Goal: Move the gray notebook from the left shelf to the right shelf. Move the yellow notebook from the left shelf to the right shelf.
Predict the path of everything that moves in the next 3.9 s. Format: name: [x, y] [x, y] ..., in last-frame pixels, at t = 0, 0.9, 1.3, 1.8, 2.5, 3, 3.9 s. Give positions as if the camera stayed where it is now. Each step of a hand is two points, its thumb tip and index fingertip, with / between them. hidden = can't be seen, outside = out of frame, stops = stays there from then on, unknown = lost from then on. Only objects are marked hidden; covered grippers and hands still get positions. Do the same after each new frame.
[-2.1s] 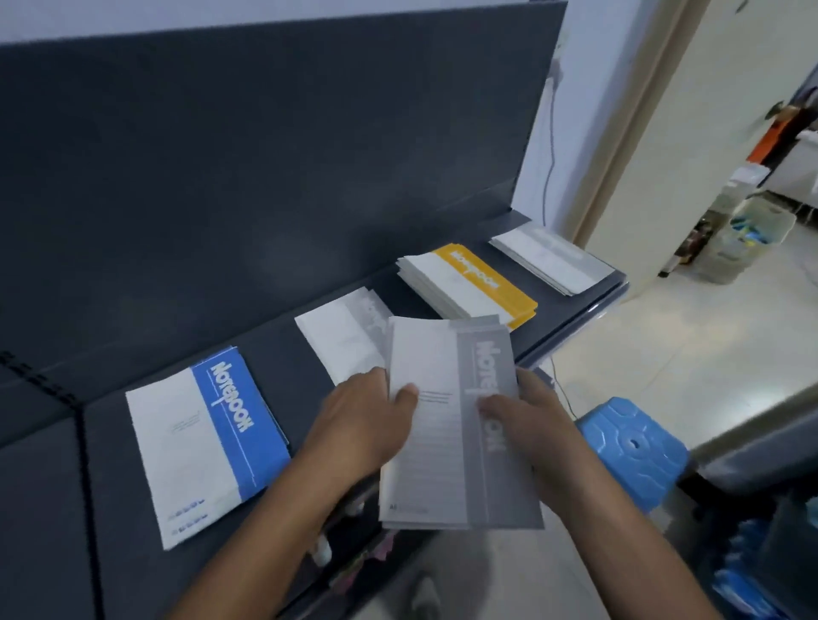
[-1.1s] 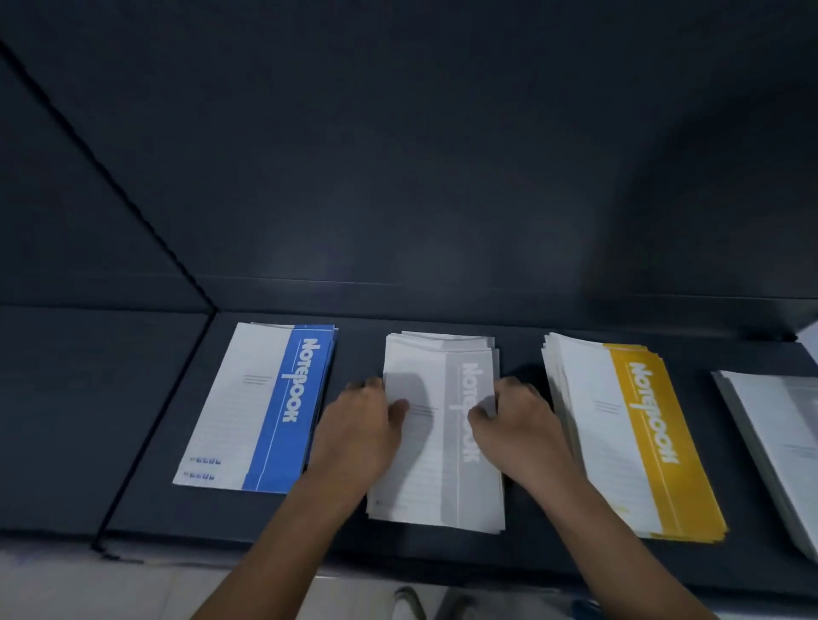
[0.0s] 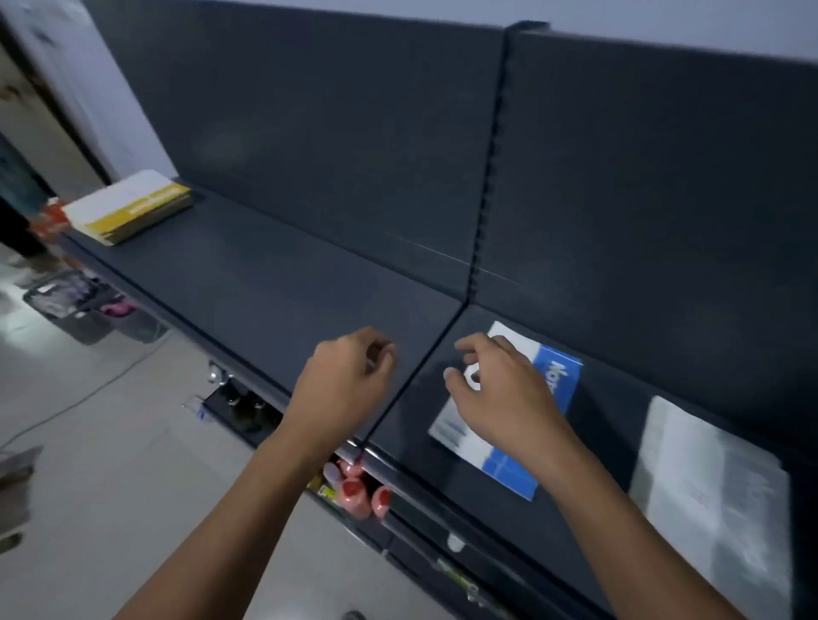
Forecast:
left hand: [391, 347]/[394, 357] [123, 239]/[135, 248] [84, 213]/[96, 219] [57, 181]/[67, 186] [106, 174]/[117, 176] [114, 179]/[122, 179] [119, 179]/[119, 181]
right hand: [450, 363]/[455, 342] [169, 237]/[180, 233] [130, 205]/[142, 204] [101, 191]/[124, 189] [135, 188]/[164, 195] [124, 194]/[151, 206] [119, 199]/[152, 211]

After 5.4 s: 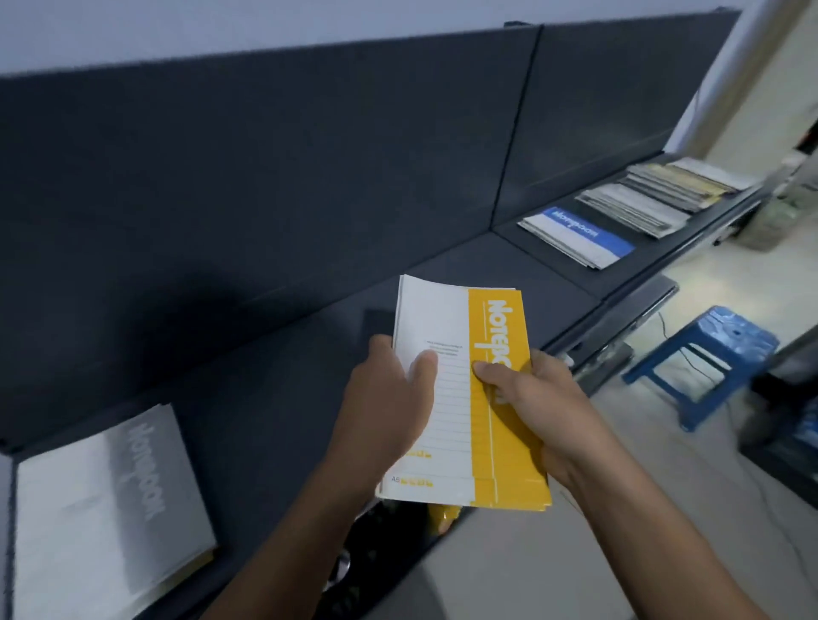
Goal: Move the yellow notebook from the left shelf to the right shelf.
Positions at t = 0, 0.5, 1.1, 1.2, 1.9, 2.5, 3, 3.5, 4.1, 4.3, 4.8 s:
yellow and white notebooks: [463, 394] [678, 326] [764, 255] [785, 246] outside [736, 148] [707, 156] [710, 156] [711, 148] hidden hidden
left hand: [424, 344]/[408, 354] [632, 289]/[608, 268] [730, 234]/[735, 219] [752, 227]/[754, 205] [783, 182]/[773, 187] [703, 148]/[697, 157] [679, 156]/[663, 160] [680, 160]/[667, 164] [625, 207]/[613, 210] [611, 238]/[598, 241] [513, 312]/[498, 316]
right hand: [476, 364]/[480, 364] [680, 316]/[698, 306] [786, 259]/[790, 245] [804, 253]/[807, 239] outside [734, 153]/[728, 146] [687, 169]/[691, 169] [679, 155]/[672, 149] [630, 193]/[612, 191] [617, 231]/[594, 227] [512, 287]/[488, 282]

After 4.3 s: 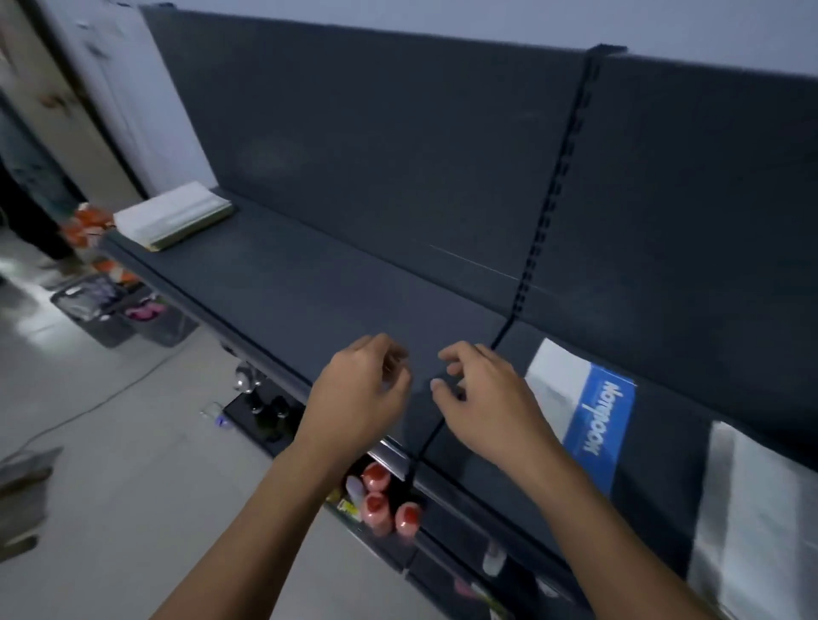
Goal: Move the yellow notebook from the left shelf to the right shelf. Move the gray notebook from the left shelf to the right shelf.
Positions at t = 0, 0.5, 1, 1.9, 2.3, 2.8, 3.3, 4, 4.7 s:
gray and white notebooks: [173, 212] [173, 212] [173, 212] [173, 212] [170, 213] [164, 216] [161, 227] [161, 228] [150, 224]
left hand: [405, 362]/[405, 355] [254, 285]/[259, 283] [180, 242]/[188, 242] [134, 193]/[141, 195] [150, 183]/[158, 189] [146, 186]/[153, 186] [157, 191]/[147, 199] [155, 190]/[152, 195] [152, 188]/[147, 180]
right hand: [434, 373]/[438, 349] [287, 279]/[295, 266] [214, 236]/[223, 229] [161, 194]/[175, 192] [180, 195]/[201, 202] [160, 205]/[191, 218] [159, 211]/[189, 225] [169, 210]/[198, 221] [163, 206]/[191, 217]

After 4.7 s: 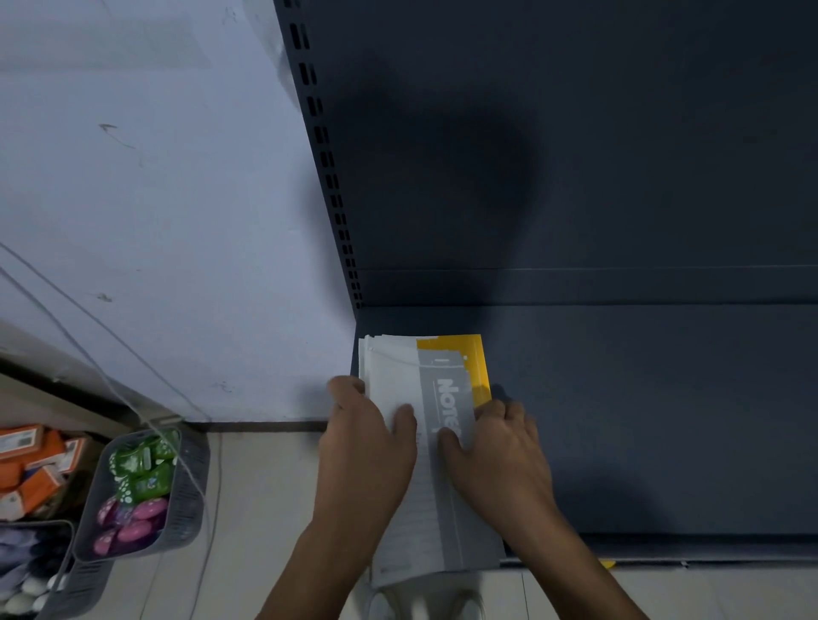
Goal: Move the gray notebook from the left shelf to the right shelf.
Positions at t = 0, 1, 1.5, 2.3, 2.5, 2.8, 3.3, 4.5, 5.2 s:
gray and white notebooks: [428, 463] [600, 440] outside outside outside outside outside outside outside
left hand: [405, 400]/[369, 388] [577, 383]/[566, 344] outside outside outside outside outside outside outside
right hand: [446, 419]/[481, 401] [631, 413]/[633, 410] outside outside outside outside outside outside outside

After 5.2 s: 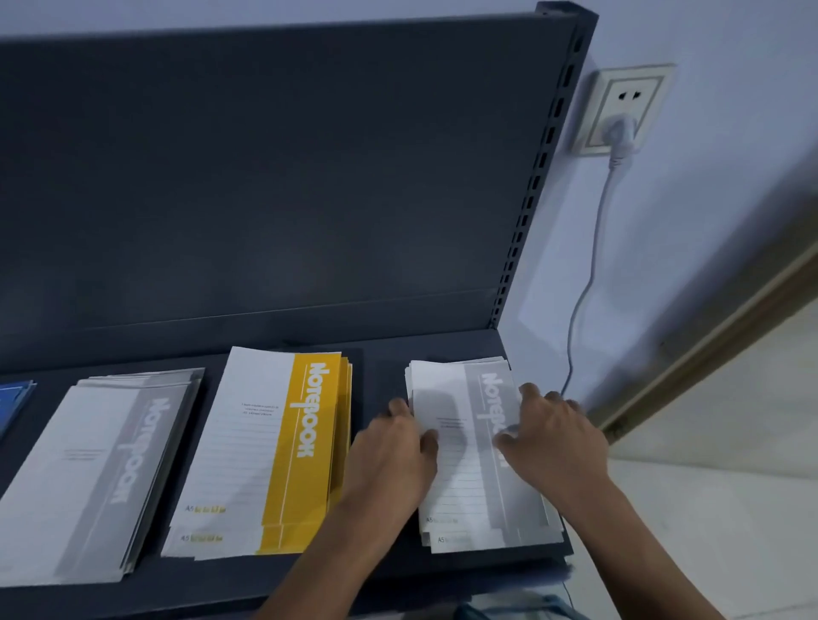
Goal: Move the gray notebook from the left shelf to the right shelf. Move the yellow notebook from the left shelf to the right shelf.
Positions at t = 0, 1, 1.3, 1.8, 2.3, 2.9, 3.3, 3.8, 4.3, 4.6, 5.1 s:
left hand: [434, 421]/[410, 408] outside outside outside outside outside outside outside outside outside outside
right hand: [507, 426]/[520, 406] outside outside outside outside outside outside outside outside outside outside

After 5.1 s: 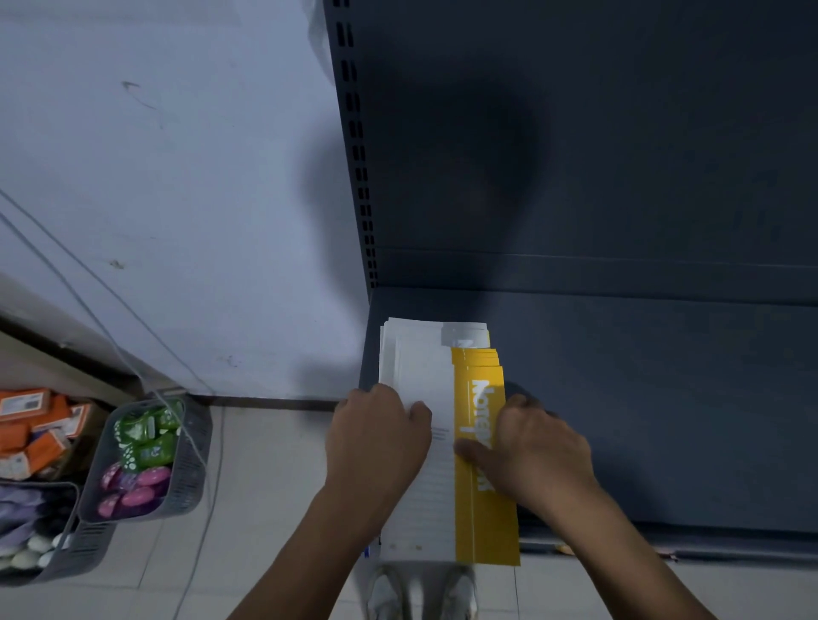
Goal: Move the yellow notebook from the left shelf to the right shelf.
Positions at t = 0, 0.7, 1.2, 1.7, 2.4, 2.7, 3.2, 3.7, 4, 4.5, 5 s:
yellow and white notebooks: [447, 460] [523, 422] [789, 491] outside outside outside outside outside outside outside outside
left hand: [414, 391]/[396, 418] [489, 355]/[472, 370] [764, 414]/[723, 400] outside outside outside outside outside outside outside outside
right hand: [454, 433]/[506, 407] [529, 402]/[535, 392] outside outside outside outside outside outside outside outside outside

